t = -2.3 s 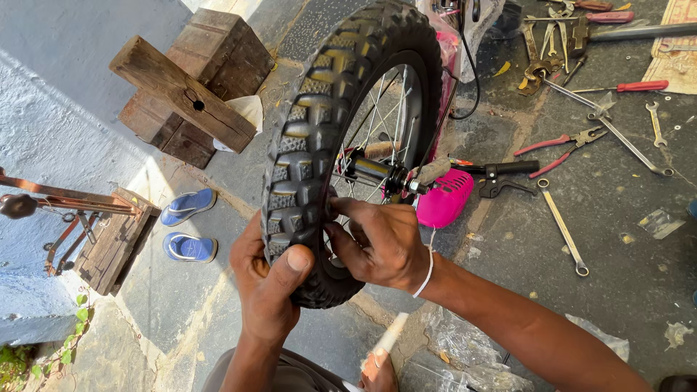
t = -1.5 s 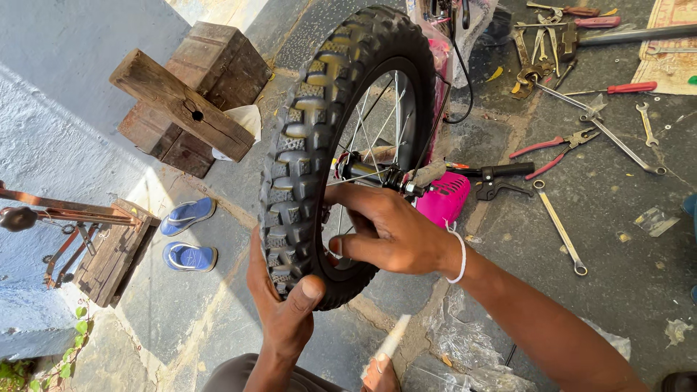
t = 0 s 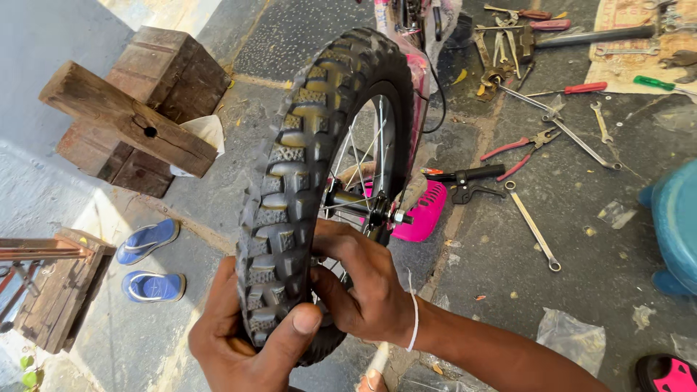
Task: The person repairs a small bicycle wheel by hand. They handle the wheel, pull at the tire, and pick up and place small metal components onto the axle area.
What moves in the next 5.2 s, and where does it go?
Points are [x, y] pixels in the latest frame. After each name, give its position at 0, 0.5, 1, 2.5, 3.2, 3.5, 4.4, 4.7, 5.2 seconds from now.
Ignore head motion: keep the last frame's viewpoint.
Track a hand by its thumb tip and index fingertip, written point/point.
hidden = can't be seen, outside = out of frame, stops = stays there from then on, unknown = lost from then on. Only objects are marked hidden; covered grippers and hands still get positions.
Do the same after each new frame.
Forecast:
small bicycle wheel with black knobby tire: [327, 194] [285, 241] [298, 203] [337, 161] [341, 170] [337, 169] [320, 176] [322, 170] [327, 171]
round metal spoke wrench: [316, 265] [349, 212] [349, 176] [411, 188] [416, 189] [394, 202] [310, 248] [311, 243] [312, 236]
left hand: [313, 304]/[286, 264] [266, 273]/[223, 154] [271, 158]/[262, 81] [325, 299]/[319, 288] [371, 308]/[339, 286] [348, 313]/[307, 290] [265, 318]/[269, 237] [268, 310]/[274, 243] [272, 311]/[268, 239]
right hand: [315, 266]/[308, 240] [334, 224]/[341, 206] [328, 185]/[329, 169] [390, 191]/[425, 199] [397, 190]/[417, 190] [405, 192]/[433, 202] [315, 261]/[285, 229] [313, 241]/[306, 228] [320, 256]/[308, 218]

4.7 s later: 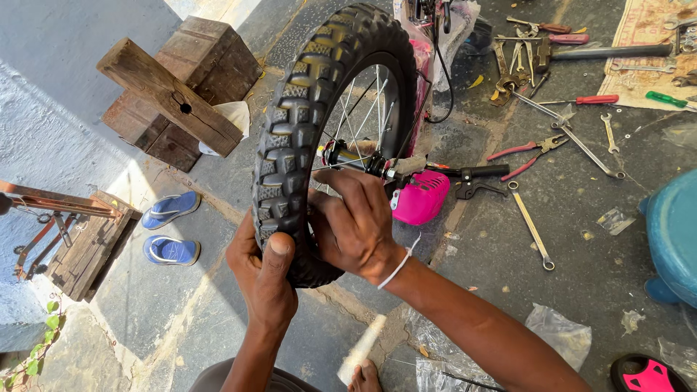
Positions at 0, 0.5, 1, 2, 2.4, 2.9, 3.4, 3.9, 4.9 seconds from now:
small bicycle wheel with black knobby tire: [335, 146] [340, 147] [332, 144] [366, 145] [386, 143] [382, 155] [373, 157] [374, 154] [314, 138]
round metal spoke wrench: [318, 207] [321, 199] [308, 204] [442, 203] [405, 186] [409, 189] [414, 186] [416, 187] [295, 191]
left hand: [280, 246]/[287, 204] [283, 245]/[283, 200] [273, 242]/[280, 196] [367, 287]/[362, 277] [368, 303]/[363, 292] [352, 286]/[349, 276] [370, 287]/[360, 272] [379, 282]/[366, 264] [255, 230]/[253, 196]
right hand: [320, 207]/[316, 193] [325, 217]/[319, 183] [318, 224]/[299, 195] [431, 219]/[444, 202] [419, 205]/[403, 184] [422, 207]/[405, 185] [421, 208]/[406, 184] [423, 209]/[406, 185] [296, 213]/[298, 180]

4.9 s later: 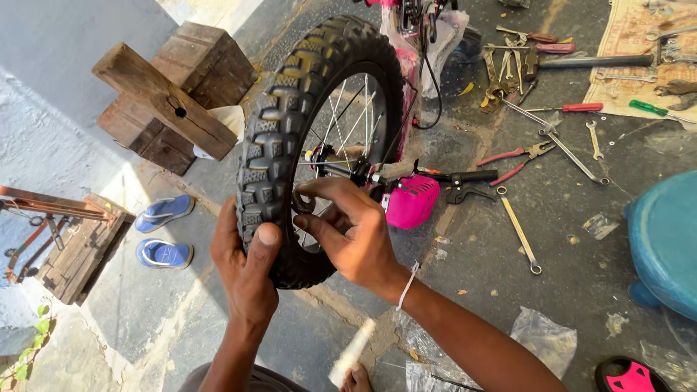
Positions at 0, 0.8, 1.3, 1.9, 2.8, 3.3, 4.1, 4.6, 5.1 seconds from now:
small bicycle wheel with black knobby tire: [321, 152] [327, 159] [334, 158] [329, 161] [328, 167] [375, 154] [405, 129] [407, 111] [408, 116]
round metal spoke wrench: [304, 203] [308, 204] [311, 206] [306, 205] [308, 206] [504, 174] [529, 223] [486, 255] [372, 329]
left hand: [267, 238]/[264, 208] [275, 242]/[280, 212] [281, 238]/[281, 203] [275, 236]/[278, 202] [288, 213]/[282, 192] [351, 291]/[347, 280] [367, 153]/[369, 139] [369, 149]/[367, 146] [370, 147]/[367, 147]
right hand: [304, 223]/[307, 192] [310, 210]/[309, 197] [316, 222]/[317, 192] [315, 234]/[289, 187] [306, 212]/[308, 188] [480, 215]/[499, 185] [530, 261]/[541, 241] [485, 286]/[503, 259] [359, 340]/[371, 322]

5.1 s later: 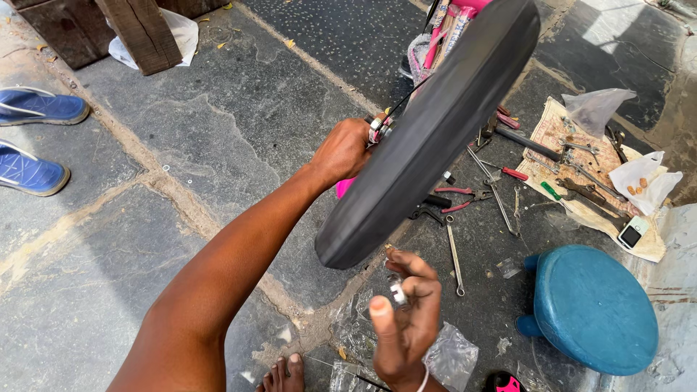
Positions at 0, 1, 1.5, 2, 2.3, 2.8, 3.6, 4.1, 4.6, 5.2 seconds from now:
small bicycle wheel with black knobby tire: [429, 133] [417, 138] [425, 143] [417, 139] [418, 139] [390, 128] [385, 138] [385, 136] stops
round metal spoke wrench: [396, 291] [414, 325] [381, 286] [360, 273] [356, 270] [433, 202] [352, 172] [357, 173] [366, 174] [362, 161]
left hand: [384, 141]/[378, 140] [382, 143]/[376, 140] [384, 149]/[386, 132] [374, 142]/[363, 145] [368, 148]/[356, 143] [328, 116]/[319, 120] [348, 204]/[320, 175] [346, 206]/[323, 177] [344, 199]/[324, 173] [348, 181]/[316, 140]
right hand: [381, 298]/[393, 285] [385, 297]/[413, 298] [340, 272]/[379, 278] [341, 267]/[364, 268] [342, 261]/[362, 261] [432, 213]/[437, 199] [356, 179]/[365, 163] [353, 184]/[373, 177] [356, 184]/[377, 167] [355, 172]/[365, 145]

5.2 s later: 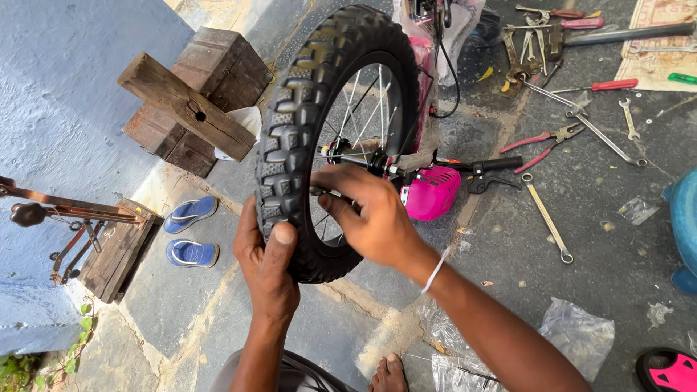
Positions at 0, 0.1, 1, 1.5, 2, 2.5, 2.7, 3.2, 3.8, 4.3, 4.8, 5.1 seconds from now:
round metal spoke wrench: [319, 191] [312, 192] [322, 204] [335, 211] [323, 203] [323, 203] [327, 203] [325, 207] [336, 198] [313, 192] [311, 198] [314, 202]
left hand: [284, 231]/[280, 191] [277, 236]/[279, 194] [281, 243]/[298, 214] [282, 233]/[277, 201] [280, 234]/[296, 208] [279, 243]/[300, 216] [282, 239]/[308, 207] [283, 237]/[293, 198] [281, 242]/[278, 192] [271, 244]/[285, 205] [274, 243]/[287, 209] [277, 242]/[288, 213]
right hand: [320, 203]/[310, 175] [314, 213]/[298, 178] [325, 221]/[323, 197] [336, 227]/[346, 204] [335, 227]/[317, 181] [332, 215]/[331, 202] [336, 220]/[336, 202] [336, 202]/[338, 192] [328, 215]/[336, 193] [319, 205]/[306, 170] [330, 210]/[309, 180] [333, 219]/[322, 180]

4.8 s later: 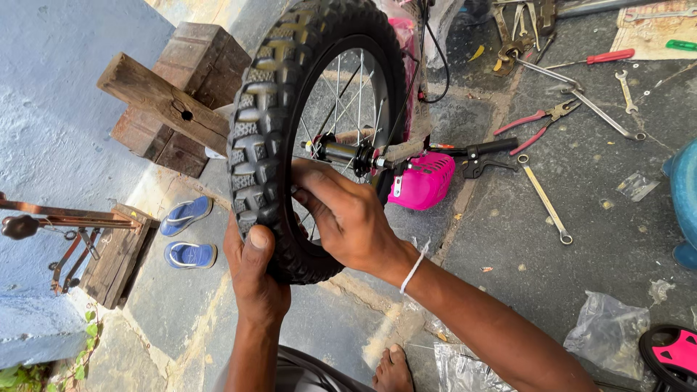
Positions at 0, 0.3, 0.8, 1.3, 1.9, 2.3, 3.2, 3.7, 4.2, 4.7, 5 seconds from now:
round metal spoke wrench: [296, 185] [299, 190] [312, 197] [302, 199] [301, 203] [308, 197] [301, 184] [293, 194] [308, 193] [296, 191] [295, 201]
left hand: [258, 233]/[274, 198] [262, 232]/[276, 203] [284, 242]/[253, 186] [233, 241]/[267, 204] [230, 238]/[281, 201] [238, 229]/[285, 201] [245, 236]/[256, 190] [245, 244]/[268, 199] [266, 237]/[278, 188] [255, 227]/[281, 208] [251, 227]/[260, 198]
right hand: [318, 197]/[293, 166] [320, 206]/[306, 166] [318, 211]/[323, 193] [308, 222]/[303, 177] [318, 216]/[314, 209] [322, 214]/[319, 205] [311, 204]/[304, 176] [293, 222]/[271, 183] [309, 213]/[288, 179] [300, 211]/[296, 186] [293, 200]/[290, 181]

